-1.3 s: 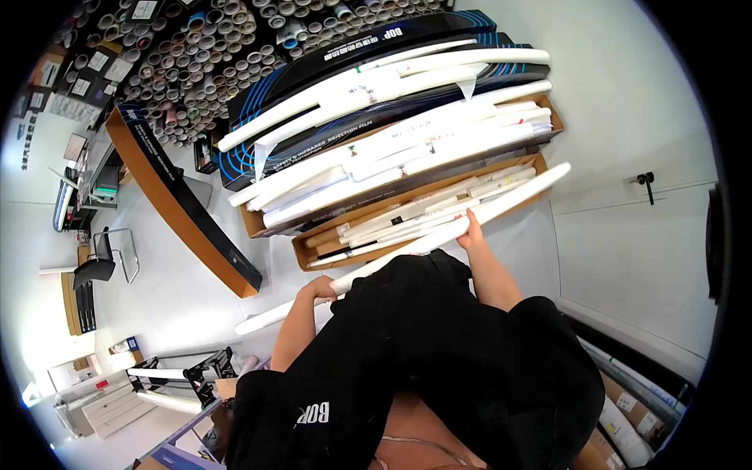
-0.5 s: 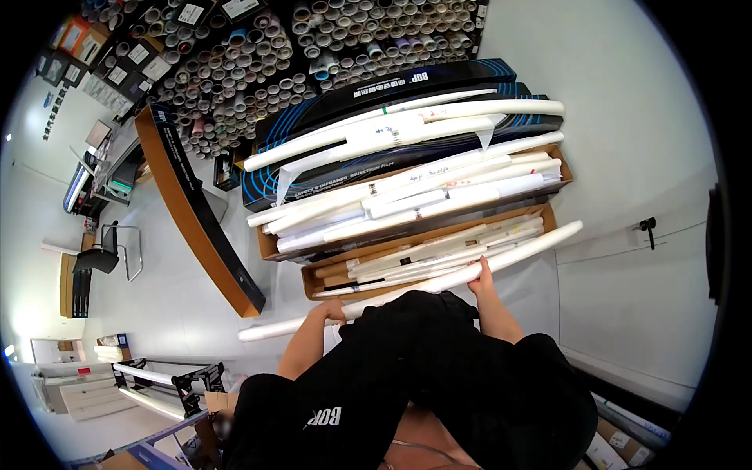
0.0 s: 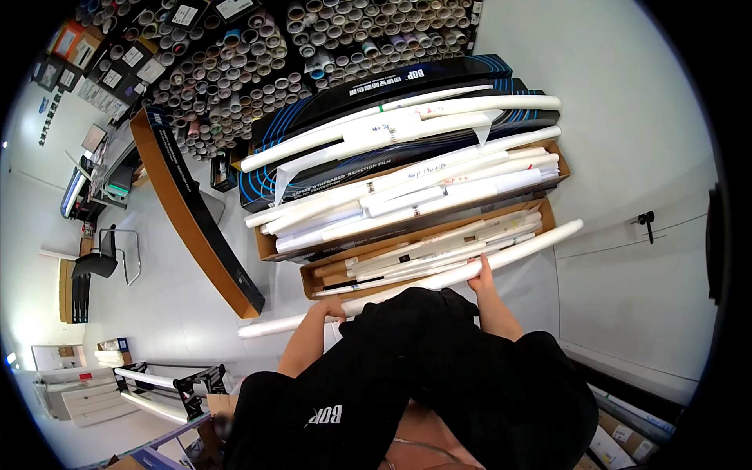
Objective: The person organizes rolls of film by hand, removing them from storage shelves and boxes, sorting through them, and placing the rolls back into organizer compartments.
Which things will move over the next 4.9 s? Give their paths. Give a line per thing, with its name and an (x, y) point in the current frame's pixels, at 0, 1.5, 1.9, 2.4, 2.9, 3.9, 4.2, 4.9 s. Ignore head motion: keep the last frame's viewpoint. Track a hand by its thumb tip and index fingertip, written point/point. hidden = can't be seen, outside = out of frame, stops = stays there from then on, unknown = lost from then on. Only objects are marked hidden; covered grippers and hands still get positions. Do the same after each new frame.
long white film roll with red writing: (414, 287) (413, 284) (413, 285) (414, 286) (417, 282) (421, 279) (422, 283) (426, 299)
left hand: (341, 322)/(345, 311) (341, 320)/(347, 307) (342, 319)/(345, 306) (342, 321)/(344, 310) (345, 323)/(341, 312) (413, 309)/(404, 297) (403, 314)/(394, 298) (386, 327)/(380, 312)
right hand: (482, 252)/(476, 254) (481, 252)/(477, 254) (481, 253)/(478, 254) (480, 254)/(473, 253) (477, 247)/(472, 249) (467, 252)/(465, 248) (466, 256)/(462, 253) (471, 262)/(465, 266)

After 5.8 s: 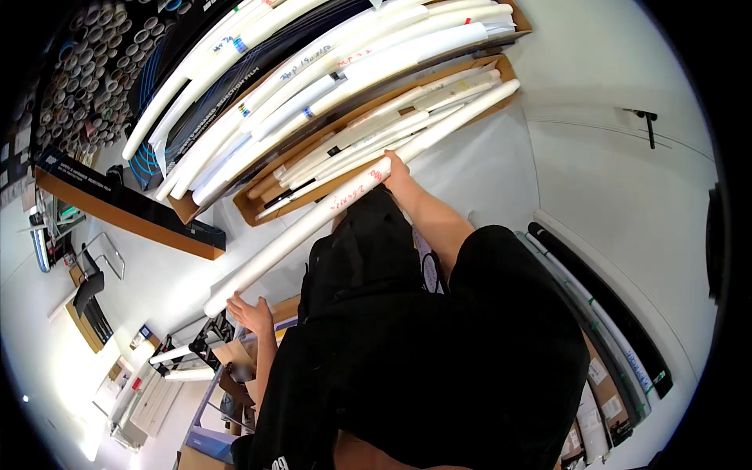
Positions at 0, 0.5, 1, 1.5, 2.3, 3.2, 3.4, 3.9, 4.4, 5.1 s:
long white film roll with red writing: (350, 193) (347, 176) (361, 136) (361, 136) (361, 136) hidden hidden hidden hidden hidden
long white film roll with blue writing and shiny tape: (300, 67) (300, 67) (300, 67) (300, 67) (314, 65) (303, 125) (320, 185) (327, 198) (328, 192) (324, 177)
left hand: (260, 300)/(235, 291) (274, 305)/(248, 297) (277, 295)/(253, 288) (283, 283)/(268, 274) (233, 132)/(230, 122) (222, 232)/(211, 217) (233, 291)/(222, 275) (243, 286)/(235, 275) (239, 278)/(235, 264) (220, 263)/(223, 249)
right hand: (385, 150)/(383, 153) (385, 138)/(386, 140) (405, 161)/(408, 159) (399, 178)/(401, 174) (403, 281)/(409, 275) (387, 163)/(384, 158) (396, 107)/(386, 112) (407, 102)/(404, 110) (408, 116)/(404, 119) (416, 126)/(411, 128)

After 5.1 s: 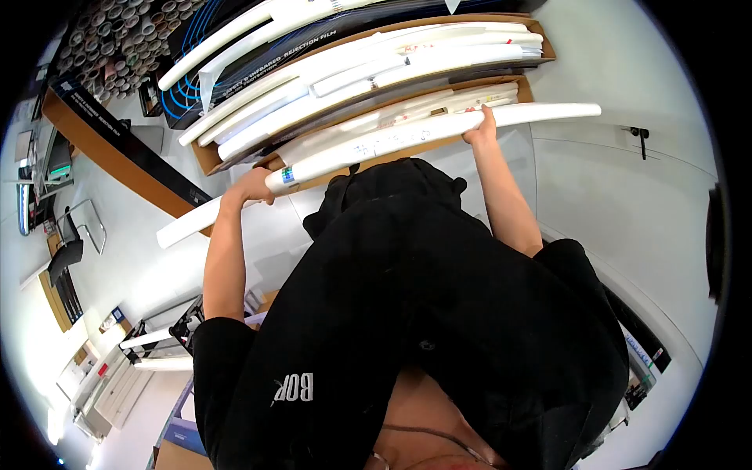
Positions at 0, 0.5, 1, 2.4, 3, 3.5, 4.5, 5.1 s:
long white film roll with blue writing and shiny tape: (374, 147) (379, 168) (379, 170) (391, 125) stops
left hand: (268, 202)/(273, 188) (279, 218)/(281, 204) (285, 223)/(286, 209) (303, 221)/(296, 218) (330, 168)/(327, 163) (318, 164)/(312, 160) (310, 108)/(306, 97) (303, 106)/(309, 105)
right hand: (482, 105)/(476, 107) (480, 128)/(470, 129) (467, 127)/(459, 127) (474, 160)/(473, 164) (420, 195)/(420, 194) (433, 218)/(432, 218) (407, 80)/(405, 78) (425, 68)/(426, 70)

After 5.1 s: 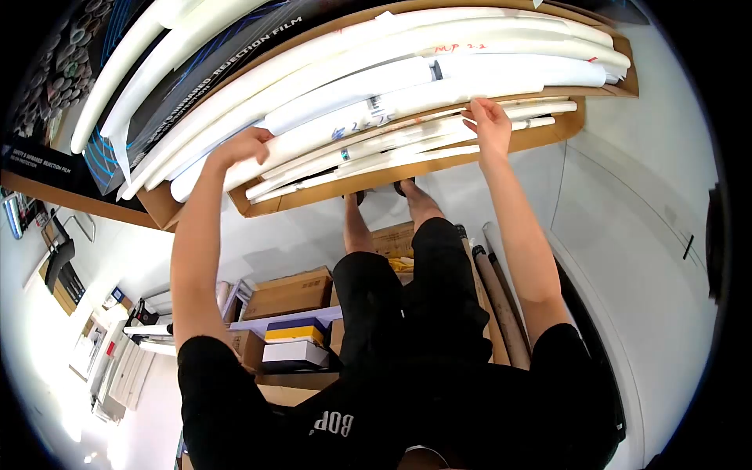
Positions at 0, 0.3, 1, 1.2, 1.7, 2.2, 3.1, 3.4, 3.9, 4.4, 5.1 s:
short white film roll with shiny tape, marked 2x15: (376, 114) (376, 115) (384, 137) (394, 182) (410, 173) hidden hidden hidden hidden hidden hidden
short white film roll marked MP 2x10: hidden hidden hidden hidden hidden (354, 67) (381, 56) (434, 98) (432, 169) (405, 182) hidden
left hand: (259, 159)/(272, 144) (258, 160)/(275, 148) (277, 199)/(278, 176) (298, 235)/(298, 210) (340, 200)/(337, 187) (349, 185)/(346, 168) (317, 94)/(312, 69) (350, 189)/(353, 163) (357, 242)/(358, 224) (331, 214)/(329, 185) (338, 184)/(335, 167)
right hand: (471, 102)/(471, 101) (454, 99)/(454, 107) (438, 118)/(420, 117) (443, 152)/(431, 148) (445, 153)/(440, 154) (432, 187)/(430, 187) (431, 218)/(430, 215) (467, 166)/(458, 164) (507, 122)/(482, 114) (471, 156)/(457, 151) (448, 177)/(443, 179)

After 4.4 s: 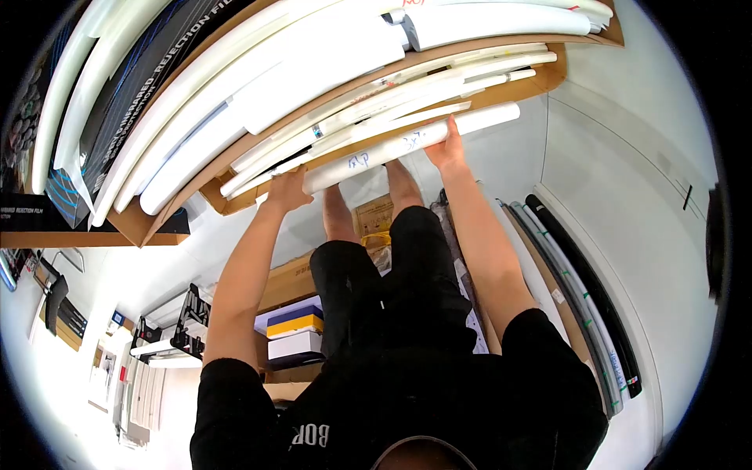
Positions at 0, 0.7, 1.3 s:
left hand: (310, 198)/(304, 167) (310, 165)/(304, 147) (245, 52)/(240, 22)
right hand: (454, 115)/(438, 111) (431, 140)/(426, 142) (428, 103)/(421, 101)

